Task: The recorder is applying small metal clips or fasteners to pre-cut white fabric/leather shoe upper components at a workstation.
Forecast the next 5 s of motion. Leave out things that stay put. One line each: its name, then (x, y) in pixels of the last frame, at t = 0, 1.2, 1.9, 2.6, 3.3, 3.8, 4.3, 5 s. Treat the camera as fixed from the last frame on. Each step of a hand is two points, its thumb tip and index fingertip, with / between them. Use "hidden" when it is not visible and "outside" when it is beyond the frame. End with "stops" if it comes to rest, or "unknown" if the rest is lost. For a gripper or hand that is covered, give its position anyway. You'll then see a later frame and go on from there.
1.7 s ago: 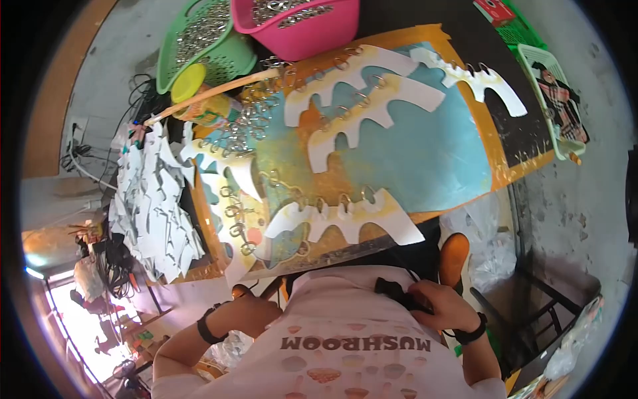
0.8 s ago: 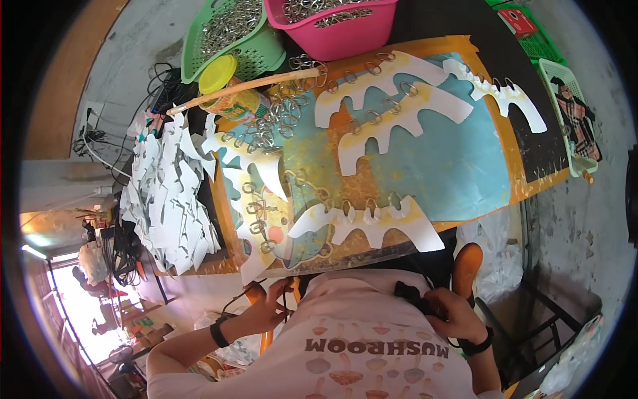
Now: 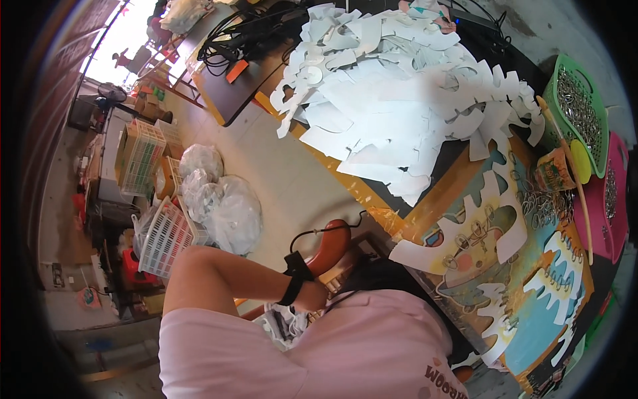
left hand: (309, 304)/(317, 298) (355, 300)/(359, 294) (343, 304)/(348, 296) (349, 294)/(357, 289) (331, 284)/(334, 282) (378, 306)/(387, 303) (370, 301)/(376, 301) (369, 298)/(376, 297)
right hand: (473, 344)/(469, 336) (440, 375)/(444, 362) (418, 383)/(428, 370) (409, 388)/(421, 375) (415, 381)/(430, 374) (447, 397)/(437, 398) (439, 387)/(440, 376) outside

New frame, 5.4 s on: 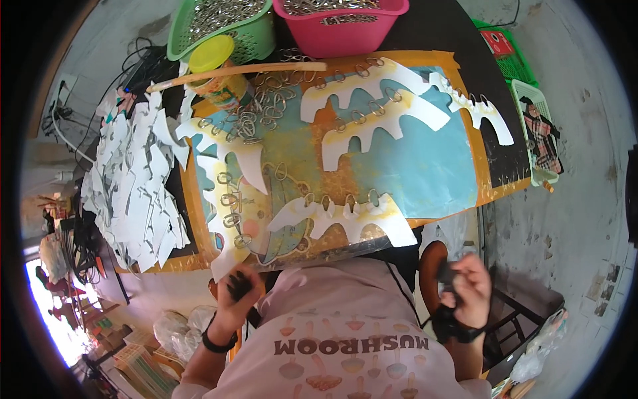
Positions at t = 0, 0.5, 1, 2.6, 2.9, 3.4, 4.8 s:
left hand: (258, 290)/(255, 282) (327, 280)/(323, 266) (334, 278)/(331, 257) (301, 320)/(313, 299) (284, 318)/(297, 299) (290, 297)/(296, 282) (355, 231)/(361, 213)
right hand: (457, 278)/(455, 269) (359, 273)/(352, 268) (359, 270)/(351, 266) (373, 323)/(356, 290) (383, 317)/(372, 289) (430, 279)/(427, 255) (400, 211)/(390, 197)

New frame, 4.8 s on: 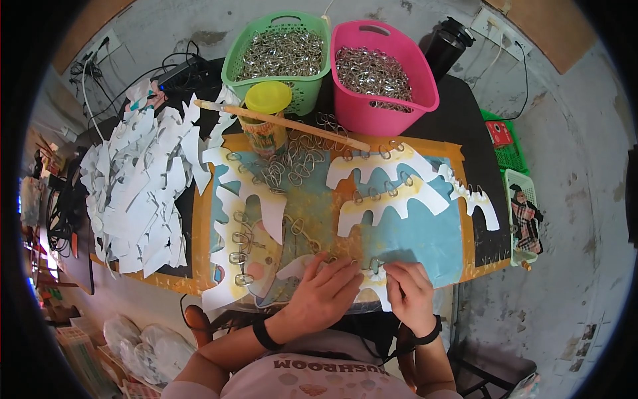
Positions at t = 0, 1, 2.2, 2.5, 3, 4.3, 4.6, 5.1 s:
white scalloped shoe upper piece with metal rings: (344, 276) (354, 283) (349, 286) (353, 301) (361, 306) (370, 292) stops
left hand: (351, 292)/(359, 277) (361, 290)/(367, 283) (353, 297)/(356, 294) (346, 288)/(349, 283) (346, 298)/(354, 274) (363, 309)/(369, 295) stops
right hand: (393, 280)/(388, 267) (384, 301)/(398, 267) (364, 301)/(369, 293) (368, 311)/(370, 303) (372, 303)/(376, 301) (383, 288)/(386, 288) (387, 287)/(393, 287) (382, 289)/(389, 290)

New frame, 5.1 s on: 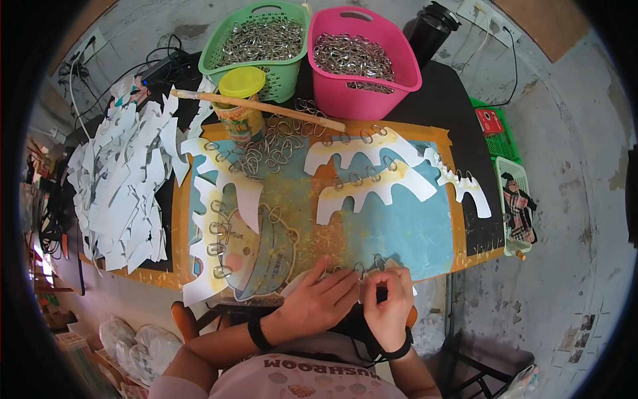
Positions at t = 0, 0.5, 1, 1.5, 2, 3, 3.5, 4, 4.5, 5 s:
left hand: (347, 301)/(354, 286) (348, 300)/(352, 289) (347, 299)/(355, 285) (352, 302)/(367, 280) (345, 300)/(354, 283) (349, 281)/(349, 276) (342, 291)/(352, 282) (336, 299)/(352, 278) (355, 290)/(358, 278) (348, 285)/(355, 279)
right hand: (367, 281)/(375, 281) (365, 280)/(372, 280) (374, 278)/(379, 278) (383, 276)/(396, 265) (383, 287)/(380, 274) (374, 295)/(366, 278) (371, 298)/(361, 280) (375, 290)/(375, 277) (375, 287)/(369, 281) (371, 285)/(372, 277)

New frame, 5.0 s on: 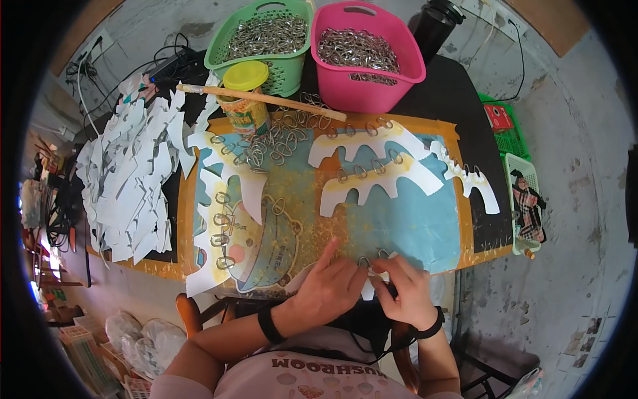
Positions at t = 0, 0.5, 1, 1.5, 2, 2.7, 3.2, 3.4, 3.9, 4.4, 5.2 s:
white scalloped shoe upper piece with metal rings: (361, 278) (362, 278) (363, 278) (362, 281) (362, 279) (362, 276) (366, 280) (370, 262) (326, 272) (330, 276) (332, 268)
left hand: (352, 279)/(359, 273) (355, 279)/(360, 274) (352, 280)/(358, 273) (353, 301)/(353, 284) (350, 308)/(360, 284) (348, 305)/(361, 284) (343, 306)/(358, 289) (343, 323)/(346, 297) (356, 280)/(357, 262) (349, 281)/(342, 277) (333, 270)/(344, 281)
right hand: (375, 280)/(376, 271) (377, 274)/(378, 270) (380, 277)/(377, 272) (373, 297)/(377, 284) (387, 298)/(387, 281) (408, 275)/(412, 257) (397, 272)/(409, 256) (400, 276)/(423, 248) (370, 287)/(375, 269) (372, 294)/(360, 287) (381, 295)/(376, 260)

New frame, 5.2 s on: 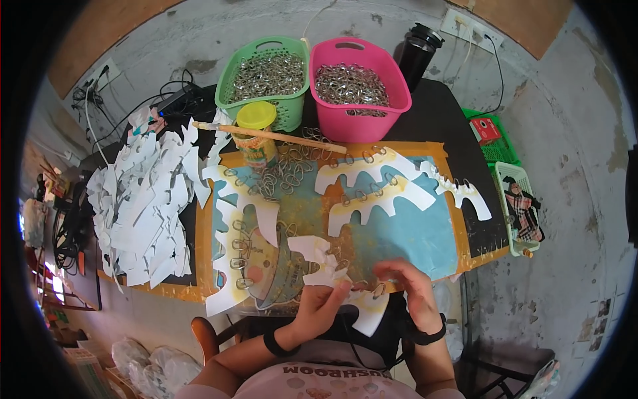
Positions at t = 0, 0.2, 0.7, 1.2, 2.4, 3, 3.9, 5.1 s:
white scalloped shoe upper piece with metal rings: (341, 282) (348, 283) (351, 300) (341, 293) (347, 300) (346, 306) (341, 295) (349, 301)
left hand: (343, 283)/(353, 294) (360, 299)/(364, 297) (356, 301)/(356, 296) (347, 291)/(347, 290) (356, 299)/(356, 298) (345, 303)/(348, 315) (348, 294)/(346, 304) (352, 295)/(350, 299)
right hand: (387, 300)/(380, 271) (367, 296)/(366, 283) (364, 304)/(368, 294) (360, 295)/(363, 288) (364, 306)/(369, 303) (354, 324)/(358, 323) (364, 300)/(361, 302) (368, 297)/(372, 296)

